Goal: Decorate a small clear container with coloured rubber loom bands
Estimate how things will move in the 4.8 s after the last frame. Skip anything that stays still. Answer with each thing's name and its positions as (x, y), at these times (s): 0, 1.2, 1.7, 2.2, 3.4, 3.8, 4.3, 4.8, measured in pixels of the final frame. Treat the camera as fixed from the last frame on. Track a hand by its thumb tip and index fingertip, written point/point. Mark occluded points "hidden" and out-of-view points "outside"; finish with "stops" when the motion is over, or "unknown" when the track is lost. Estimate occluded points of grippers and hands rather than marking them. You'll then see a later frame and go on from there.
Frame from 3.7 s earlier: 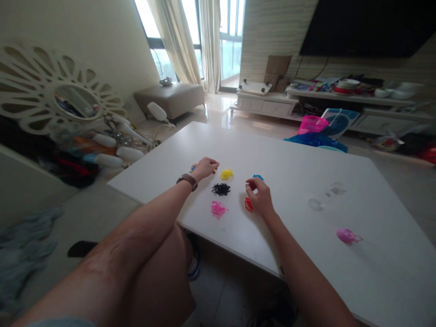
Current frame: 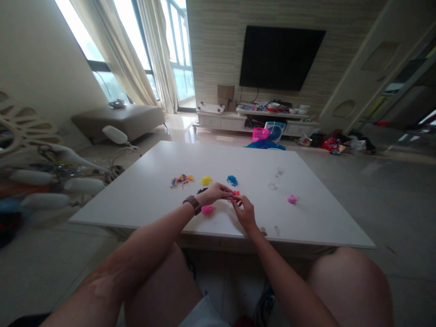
left hand: (236, 196)/(234, 196) (232, 196)/(230, 197) (230, 197)/(228, 198) (225, 194)/(225, 195) (231, 194)/(232, 193) (232, 195)/(232, 195) stops
right hand: (233, 201)/(232, 199) (235, 199)/(233, 201) (234, 200)/(232, 202) (242, 197)/(240, 199) (239, 197)/(237, 198) stops

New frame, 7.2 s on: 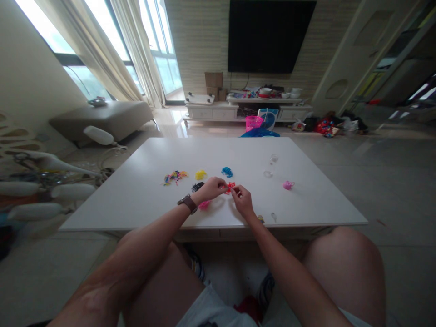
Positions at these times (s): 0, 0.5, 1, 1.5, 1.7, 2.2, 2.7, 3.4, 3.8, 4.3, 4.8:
small bunch of mixed loom bands: (229, 188) (230, 188) (230, 188) (230, 188) (230, 188) (229, 187) (229, 185) (215, 180) (215, 180) (214, 179) (203, 176)
left hand: (227, 189)/(227, 191) (229, 190)/(227, 192) (229, 190)/(228, 192) (229, 187)/(229, 189) (230, 189)/(229, 190) (229, 187)/(228, 189) (227, 184)/(229, 189) (215, 181)/(217, 176) (215, 182)/(217, 179) (213, 180)/(213, 181) (200, 177)/(202, 179)
right hand: (232, 190)/(231, 193) (234, 188)/(232, 191) (232, 189)/(231, 192) (231, 190)/(232, 194) (231, 190)/(231, 194) (230, 191)/(231, 195) (233, 189)/(232, 191) (225, 171)/(224, 175) (216, 180)/(216, 180) (217, 180)/(218, 183) (225, 178)/(225, 181)

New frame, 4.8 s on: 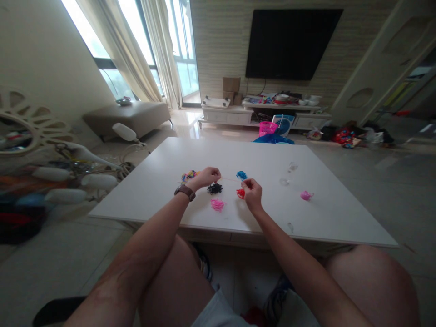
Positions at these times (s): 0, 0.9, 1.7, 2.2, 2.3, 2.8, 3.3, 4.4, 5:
small bunch of mixed loom bands: (220, 178) (218, 178) (227, 195) (225, 197) (225, 197) (226, 195) (229, 193) (228, 190) (230, 193)
left hand: (218, 179)/(219, 180) (215, 178)/(218, 172) (226, 200)/(233, 191) (224, 203)/(234, 194) (223, 203)/(234, 194) (221, 198)/(230, 196) (228, 195)/(227, 197) (225, 183)/(229, 181) (230, 198)/(240, 192)
right hand: (242, 182)/(242, 185) (224, 199)/(224, 202) (228, 197)/(226, 196) (224, 201)/(225, 200) (224, 201)/(224, 200) (227, 199)/(227, 201) (232, 196)/(231, 198) (233, 195)/(231, 194) (231, 195)/(229, 194)

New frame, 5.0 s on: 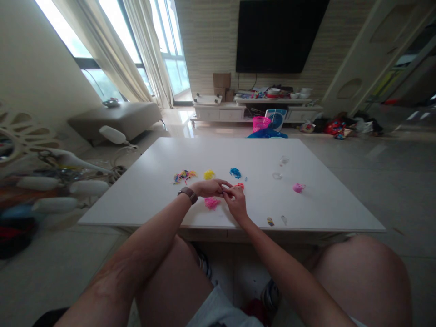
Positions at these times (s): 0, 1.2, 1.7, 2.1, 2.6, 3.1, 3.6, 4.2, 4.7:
left hand: (224, 195)/(233, 189) (225, 192)/(226, 188) (222, 190)/(224, 187) (223, 191)/(225, 187) (218, 188)/(221, 182) (226, 186)/(226, 184) (218, 184)/(221, 179) (213, 180)/(212, 177) (200, 179)/(199, 177)
right hand: (224, 193)/(222, 192) (230, 190)/(229, 190) (227, 191)/(227, 191) (227, 190)/(226, 194) (232, 189)/(230, 192) (231, 190)/(229, 191) (239, 183)/(237, 183) (240, 172)/(240, 175) (246, 181)/(244, 182)

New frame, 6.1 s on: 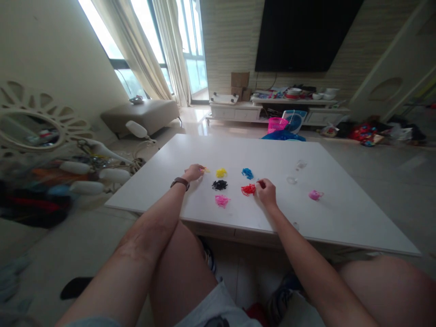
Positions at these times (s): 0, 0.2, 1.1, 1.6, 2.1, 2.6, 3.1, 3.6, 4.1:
small clump of coloured loom bands: hidden (200, 170) (225, 177) (227, 179) (217, 175) (218, 173) (218, 177) (223, 182) (231, 189)
left hand: (204, 174)/(204, 170) (201, 170)/(200, 169) (228, 178)/(226, 180) (228, 179)/(227, 180) (219, 174)/(218, 175) (219, 175)/(218, 175) (220, 177)/(218, 176) (224, 184)/(224, 183) (233, 194)/(232, 193)
right hand: (259, 184)/(257, 185) (259, 184)/(257, 185) (236, 188)/(236, 187) (230, 182)/(228, 182) (227, 174)/(225, 175) (220, 171)/(219, 173) (226, 178)/(226, 180) (226, 198)/(226, 199) (232, 192)/(229, 187)

